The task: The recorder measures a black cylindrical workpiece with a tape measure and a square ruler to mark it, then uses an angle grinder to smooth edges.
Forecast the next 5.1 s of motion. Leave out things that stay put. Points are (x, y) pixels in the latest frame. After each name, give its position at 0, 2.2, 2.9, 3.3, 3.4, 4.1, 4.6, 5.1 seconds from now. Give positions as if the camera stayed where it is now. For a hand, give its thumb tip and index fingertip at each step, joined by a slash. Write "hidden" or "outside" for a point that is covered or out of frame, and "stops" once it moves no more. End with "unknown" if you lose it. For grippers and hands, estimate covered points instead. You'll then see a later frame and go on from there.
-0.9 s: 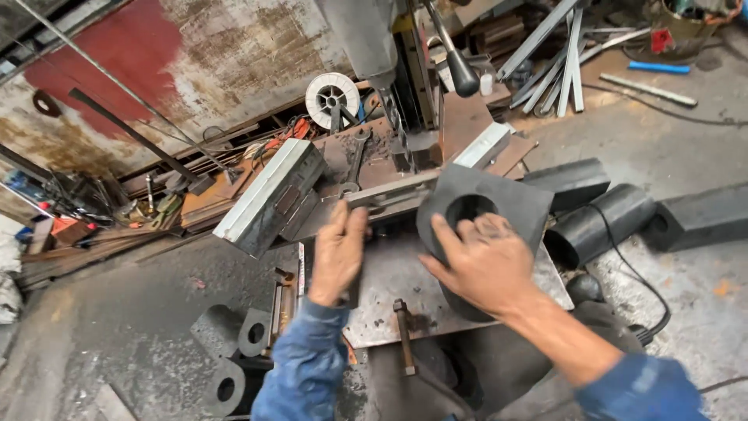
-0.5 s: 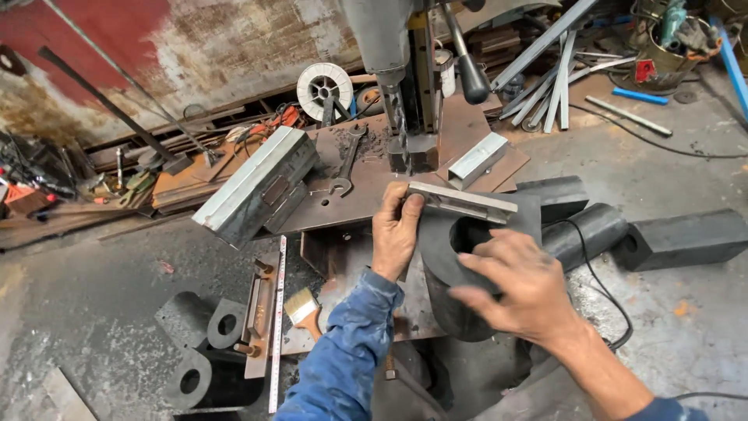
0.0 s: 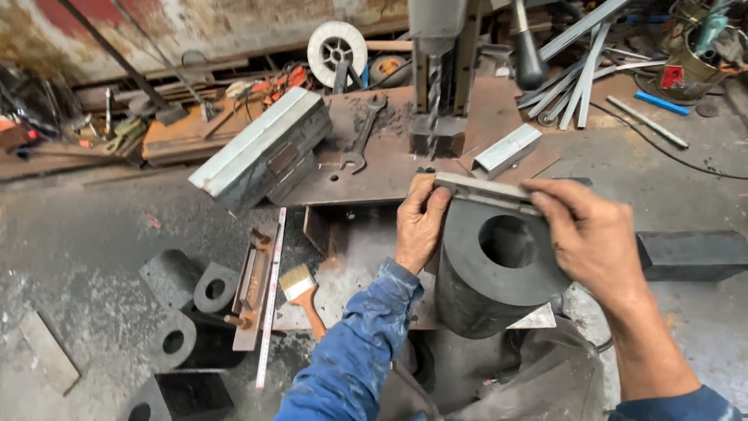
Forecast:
black D-shaped workpiece with bore: (500, 263) (494, 250) (482, 249) (493, 249) (496, 250) (497, 253) (497, 246) (503, 239)
metal try square ruler: (485, 193) (494, 174) (469, 183) (474, 186) (473, 186) (475, 179) (478, 179) (490, 169)
left hand: (445, 190)/(447, 181) (436, 222)/(440, 201) (433, 209)/(434, 198) (435, 212)/(437, 200) (437, 212)/(439, 200) (439, 211)/(439, 200) (432, 216)/(433, 202) (405, 235)/(406, 213)
right hand: (537, 195)/(530, 180) (560, 192)/(551, 183) (523, 192)/(521, 180) (531, 199)/(531, 184) (534, 199)/(533, 183) (531, 200)/(531, 185) (542, 192)/(545, 176) (549, 191)/(550, 170)

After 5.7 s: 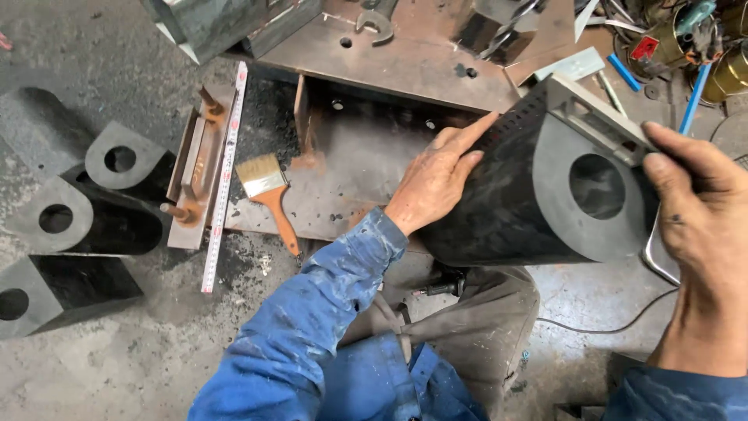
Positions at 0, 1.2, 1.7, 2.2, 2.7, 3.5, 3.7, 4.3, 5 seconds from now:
black D-shaped workpiece with bore: (543, 187) (565, 210) stops
metal try square ruler: (573, 105) (577, 117) (669, 113) (649, 165) (657, 158) (664, 151) (658, 143) (656, 147) (634, 150)
left hand: (478, 157)/(492, 112) (496, 145)/(504, 128) (575, 116)/(584, 100) (645, 151)/(650, 144) (627, 126)/(637, 118) (604, 106)/(627, 102) (577, 82)/(605, 75) (552, 88)/(591, 62) (610, 124)/(632, 90)
right hand: (653, 157)/(656, 130) (677, 228)/(692, 202) (739, 238)/outside (656, 212)/(664, 203) (662, 208)/(675, 197) (667, 210)/(678, 205) (656, 208)/(666, 203) (659, 207)/(676, 200) (659, 210)/(670, 208)

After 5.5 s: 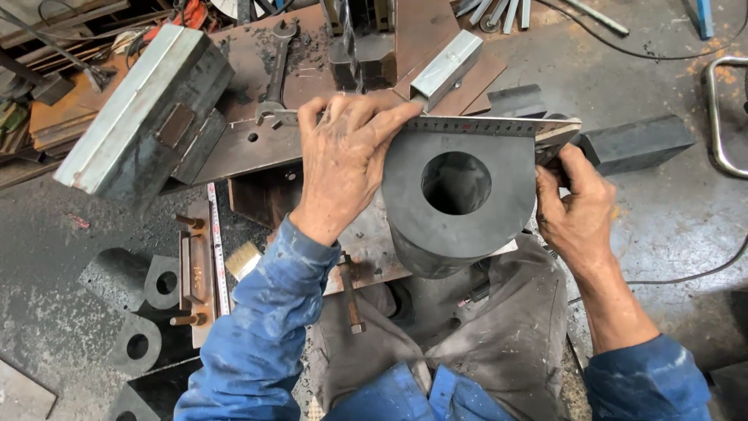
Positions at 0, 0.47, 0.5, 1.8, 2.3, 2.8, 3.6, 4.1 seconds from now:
black D-shaped workpiece with bore: (453, 199) (453, 199) (453, 199) (453, 199) (453, 199) (453, 199) (441, 195) (433, 198)
metal try square ruler: (485, 126) (477, 127) (478, 127) (467, 123) (460, 121) (465, 126) (594, 156) (627, 171)
left hand: (395, 128)/(417, 105) (380, 129)/(399, 94) (375, 127)/(391, 92) (345, 130)/(353, 97) (319, 130)/(330, 96) (326, 134)/(334, 104) (485, 220)/(468, 147) (451, 215)/(433, 143)
right hand: (540, 167)/(547, 153) (538, 168)/(546, 159) (538, 169)/(546, 160) (531, 169)/(539, 158) (525, 167)/(535, 152) (533, 171)/(539, 156) (583, 234)/(583, 225) (606, 252)/(604, 247)

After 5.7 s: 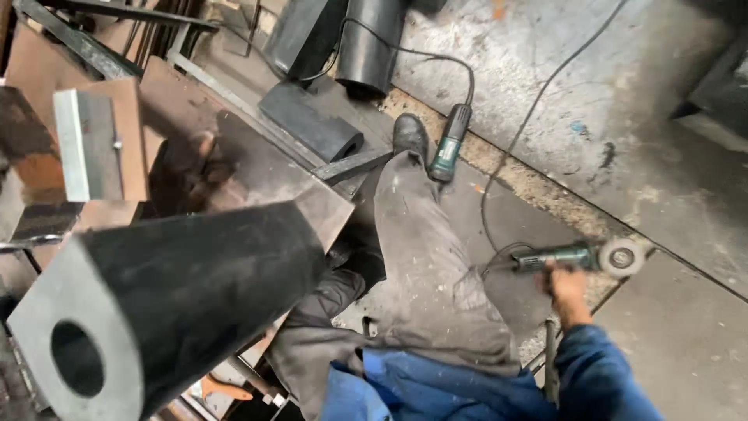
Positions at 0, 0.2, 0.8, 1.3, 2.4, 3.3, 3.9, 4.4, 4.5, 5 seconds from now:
black D-shaped workpiece with bore: (164, 310) (164, 310) (247, 271) (271, 293) (302, 352) (363, 329) stops
green angle grinder with flap disc: (579, 257) (556, 233) hidden hidden hidden (450, 354) (548, 292) (553, 292) (532, 287) (372, 370)
right hand: (548, 258)/(551, 259) (504, 254)/(510, 255) (434, 218)/(429, 221) (460, 211)/(449, 209) (624, 202)/(593, 180) outside/(481, 309) outside/(454, 323) outside/(420, 331) outside/(379, 363) outside/(384, 361)

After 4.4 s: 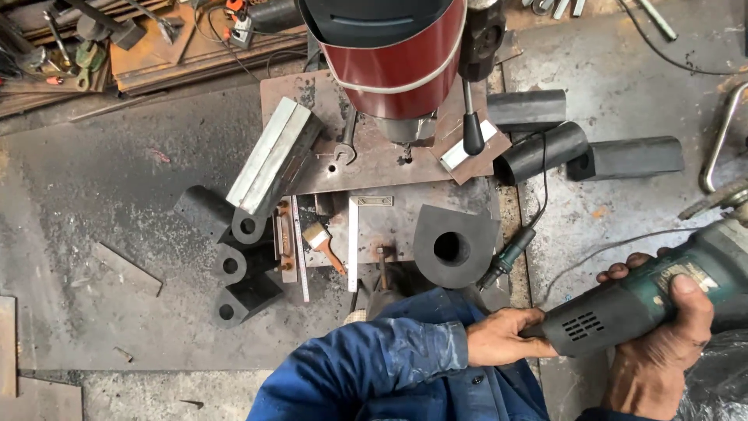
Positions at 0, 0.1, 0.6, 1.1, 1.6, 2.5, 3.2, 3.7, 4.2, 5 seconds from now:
green angle grinder with flap disc: (666, 287) (658, 282) (518, 267) (483, 277) (492, 277) (493, 275) (469, 259) (476, 261) (486, 263) (472, 259)
left hand: (553, 350)/(561, 331) (556, 351)/(563, 336) (505, 326)/(514, 313) (489, 301)/(498, 325) (498, 303)/(508, 323) (499, 300)/(508, 318) (486, 288)/(497, 307) (490, 292)/(501, 309) (496, 293)/(507, 308) (488, 289)/(498, 307)
right hand: (677, 287)/(657, 266) (667, 280)/(653, 263) (507, 290)/(537, 268) (482, 312)/(503, 288) (486, 310)/(511, 290) (488, 307)/(513, 283) (475, 298)/(500, 270) (483, 300)/(506, 275) (486, 301)/(507, 271) (478, 299)/(502, 278)

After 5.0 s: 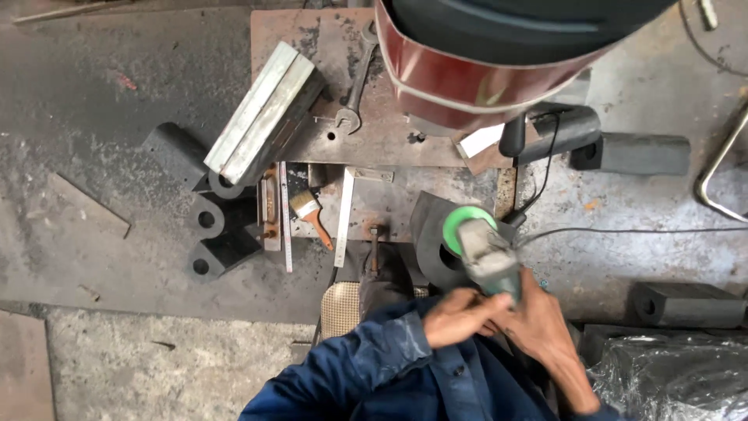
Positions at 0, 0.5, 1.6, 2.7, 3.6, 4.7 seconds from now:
green angle grinder with flap disc: (491, 263) (503, 266) (485, 273) (506, 272) (502, 270) (493, 269)
left hand: (507, 301)/(511, 314) (516, 309)/(518, 321) (503, 310)/(507, 319) (516, 313)/(519, 323) (512, 309)/(517, 316) (508, 307)/(509, 314)

